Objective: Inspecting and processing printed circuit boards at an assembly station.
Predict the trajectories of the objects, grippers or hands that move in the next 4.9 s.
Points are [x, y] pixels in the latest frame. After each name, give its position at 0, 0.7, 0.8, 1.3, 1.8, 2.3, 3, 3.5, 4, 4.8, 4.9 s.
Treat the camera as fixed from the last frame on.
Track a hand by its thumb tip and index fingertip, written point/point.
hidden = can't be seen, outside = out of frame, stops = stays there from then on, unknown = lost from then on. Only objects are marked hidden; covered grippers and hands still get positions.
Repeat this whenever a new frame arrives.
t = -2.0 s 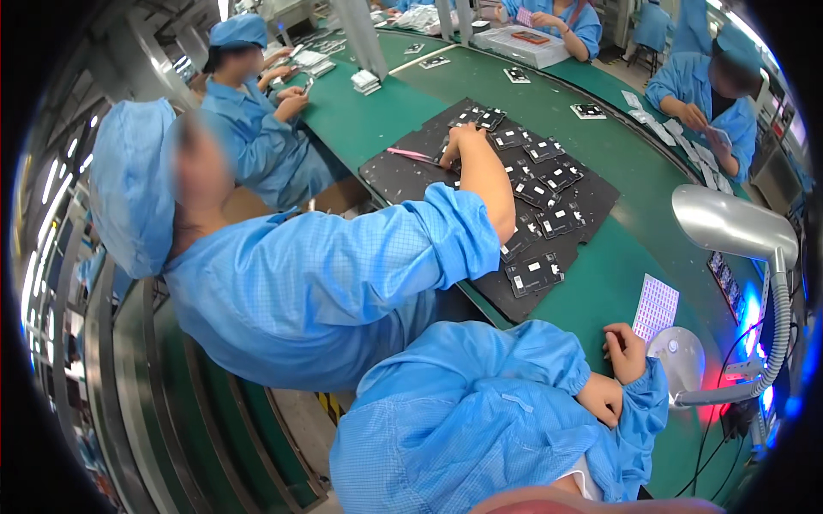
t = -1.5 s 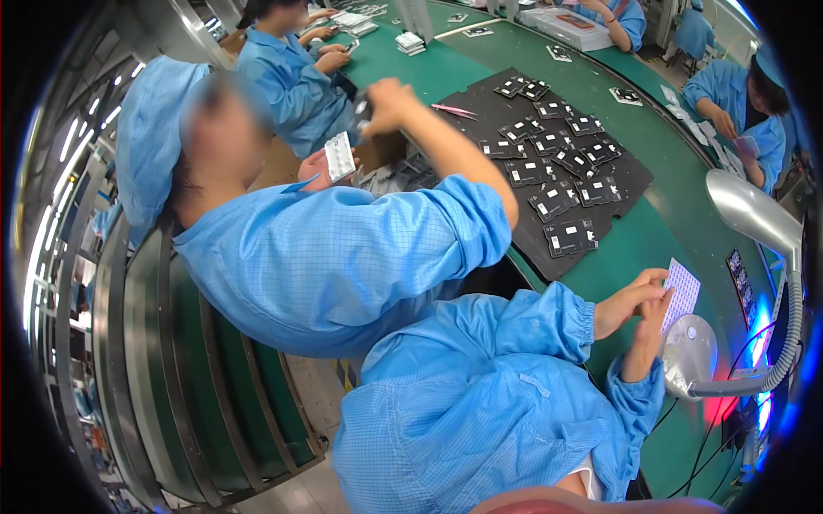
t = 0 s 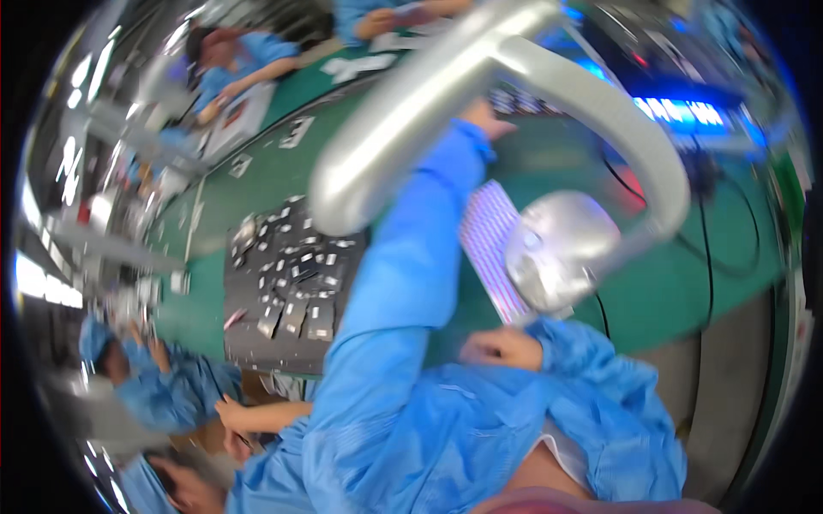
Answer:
black circuit board panel: [521, 100] [522, 132] [500, 137] [359, 178] [366, 154] [374, 155] [425, 165] [455, 145] [505, 129] [495, 151] [500, 154]
left hand: [515, 127]/[492, 105] [481, 115]/[455, 99] [467, 125]/[440, 111] [414, 180]/[399, 168] [423, 149]/[435, 147] [447, 150]/[457, 150] [460, 181]/[465, 179] [488, 178]/[475, 162] [410, 175]/[390, 166] [420, 170]/[440, 166] [413, 171]/[441, 166]
right hand: [472, 360]/[465, 355] [512, 319]/[506, 320] [515, 308]/[510, 309] [508, 278]/[503, 275] [504, 263]/[499, 253] [497, 225]/[500, 185] [511, 192]/[511, 163] [548, 146]/[558, 135] [588, 141]/[596, 137] [605, 144]/[611, 133] [603, 144]/[608, 126]

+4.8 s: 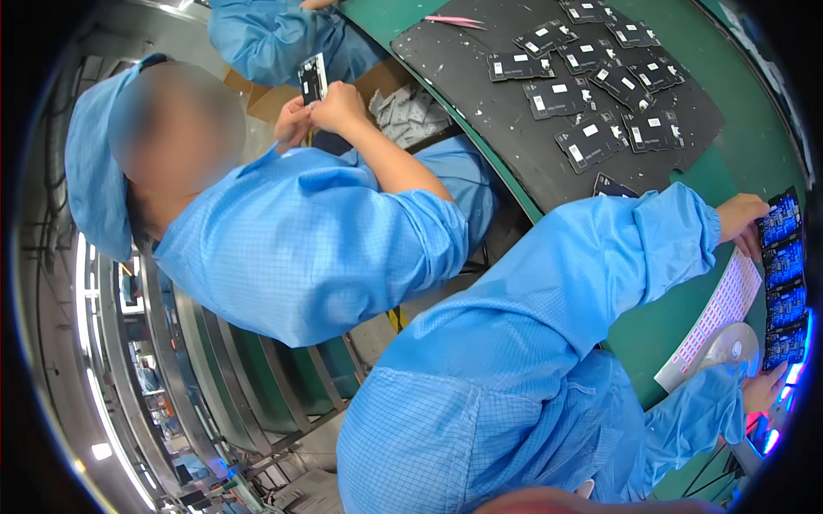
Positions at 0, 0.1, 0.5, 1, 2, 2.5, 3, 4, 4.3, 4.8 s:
black circuit board panel: [783, 280] [785, 289] [774, 282] [791, 227] hidden [803, 268] [805, 274] [801, 280] [803, 291] hidden
left hand: [761, 204]/[763, 221] [761, 198]/[766, 224] [758, 204]/[765, 230] [763, 165]/[768, 167] [794, 174]/[797, 189] [781, 175]/[785, 176] [790, 176]/[789, 173] [790, 188]/[794, 197] [795, 199]/[799, 212] [797, 198]/[799, 207]

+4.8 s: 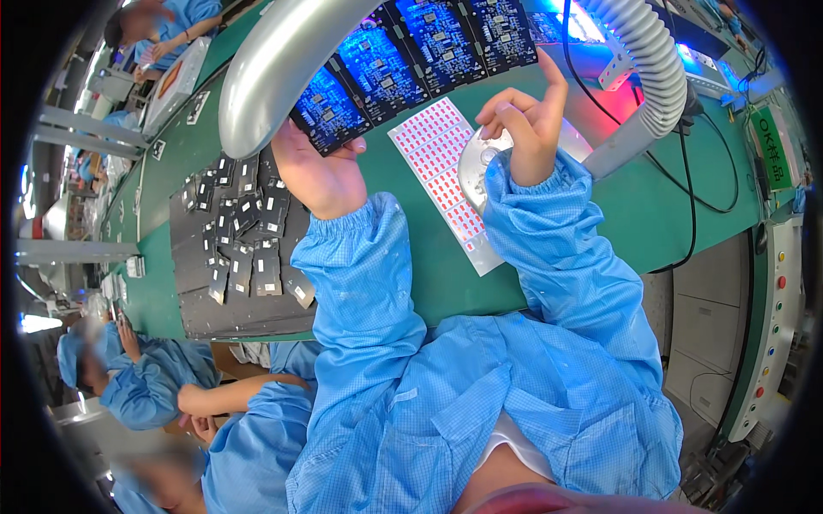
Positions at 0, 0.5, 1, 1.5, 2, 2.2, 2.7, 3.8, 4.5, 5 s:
black circuit board panel: [414, 62] [408, 60] [420, 62] [432, 73] [431, 104] [436, 134] [407, 219] [366, 213] [430, 215] [421, 222]
left hand: [270, 115]/[301, 89] [277, 114]/[308, 89] [354, 105]/[341, 86] [374, 115]/[355, 98] [380, 145]/[357, 123] [385, 177]/[345, 148] [338, 231]/[284, 221] [298, 231]/[270, 231] [182, 245]/[180, 262] [356, 276]/[334, 229]
right hand: [506, 104]/[536, 59] [501, 102]/[528, 61] [492, 102]/[524, 69] [512, 91]/[530, 69] [538, 97]/[531, 80] [566, 104]/[533, 92] [505, 157]/[515, 116] [494, 204]/[468, 190] [509, 218]/[496, 198] [514, 231]/[492, 219]

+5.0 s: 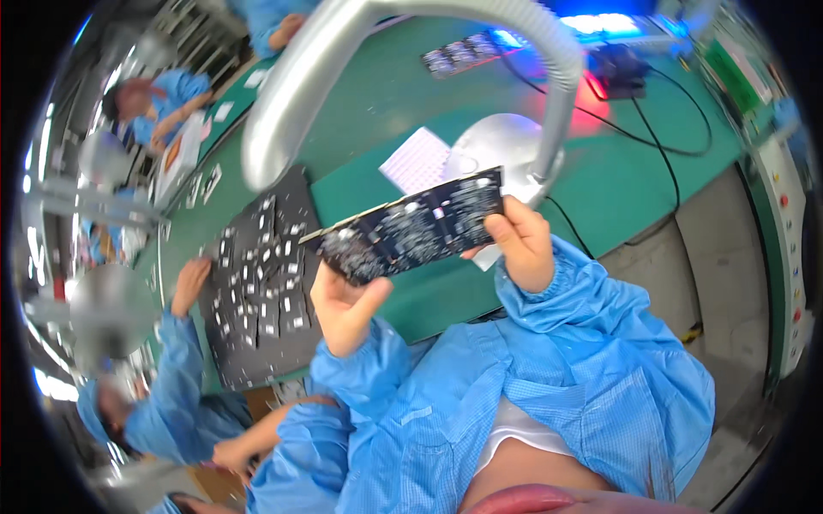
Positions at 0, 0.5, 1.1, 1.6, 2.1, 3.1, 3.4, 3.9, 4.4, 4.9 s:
black circuit board panel: [411, 229] [670, 182] [643, 178] [432, 175] [345, 112] [396, 216] [432, 273] [446, 272] [469, 210] [479, 218]
small black circuit board: hidden [485, 255] [582, 178] stops
small black circuit board: hidden hidden hidden hidden hidden hidden hidden hidden [415, 264] [181, 313]
left hand: [367, 287]/[342, 251] [506, 254]/[500, 227] [567, 212]/[577, 203] [438, 207]/[424, 181] [348, 137]/[341, 131] [408, 232]/[382, 213] [416, 261]/[394, 248] [436, 267]/[417, 254] [423, 241]/[408, 228] [196, 296]/[182, 309]
right hand: [490, 217]/[471, 213] [684, 225]/[684, 199] [670, 209]/[659, 194] [477, 188]/[473, 173] [502, 191]/[487, 172] [439, 224]/[436, 184] [446, 253]/[455, 232] [453, 254]/[470, 223] [447, 222]/[479, 205] [456, 227]/[468, 204]

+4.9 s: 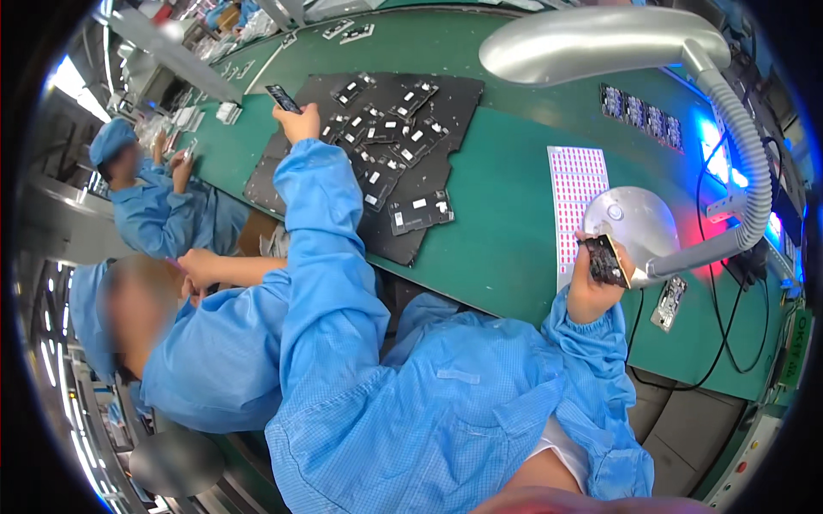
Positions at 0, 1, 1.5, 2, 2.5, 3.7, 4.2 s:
black circuit board panel: [606, 261] [613, 251] [576, 272] [375, 76] hidden hidden hidden
small black circuit board: [284, 100] [274, 114] hidden hidden hidden hidden hidden
black circuit board panel: [642, 117] [642, 117] [642, 117] [642, 117] [642, 117] [596, 131] [605, 115]
left hand: [311, 98]/[287, 99] [523, 274]/[555, 223] [531, 319]/[564, 242] [391, 87]/[369, 82] [506, 91]/[506, 66] [524, 152]/[519, 91] [533, 145]/[521, 73]
right hand: [584, 251]/[610, 245] [585, 274]/[586, 242] [563, 273]/[564, 251] [557, 258]/[554, 246] [536, 262]/[534, 252] [583, 192]/[584, 173] [611, 142]/[610, 129]

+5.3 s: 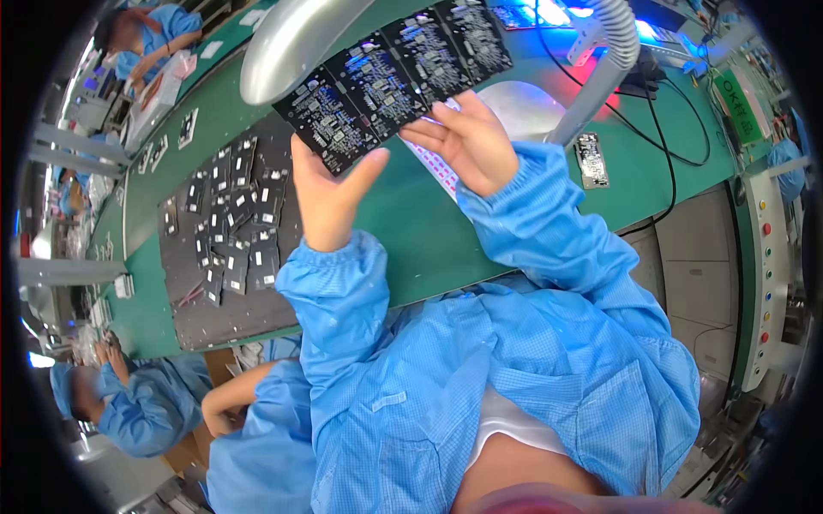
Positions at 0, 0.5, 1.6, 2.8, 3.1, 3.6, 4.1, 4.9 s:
black circuit board panel: [396, 80] [379, 147] [390, 183] [403, 214] [359, 211] [371, 188] [422, 176] [435, 176]
small black circuit board: hidden hidden hidden hidden hidden [229, 257] [166, 258] hidden
left hand: [376, 146]/[322, 111] [368, 196]/[328, 181] [360, 229]/[296, 222] [314, 255]/[276, 249] [308, 230]/[275, 230] [246, 260]/[228, 270] [174, 260]/[163, 269] [220, 246]/[185, 227]
right hand: [442, 102]/[430, 77] [524, 123]/[506, 82] [502, 149]/[510, 91] [487, 169]/[480, 128] [491, 181]/[477, 168] [471, 181]/[460, 162] [504, 177]/[507, 182] [504, 173]/[502, 175]

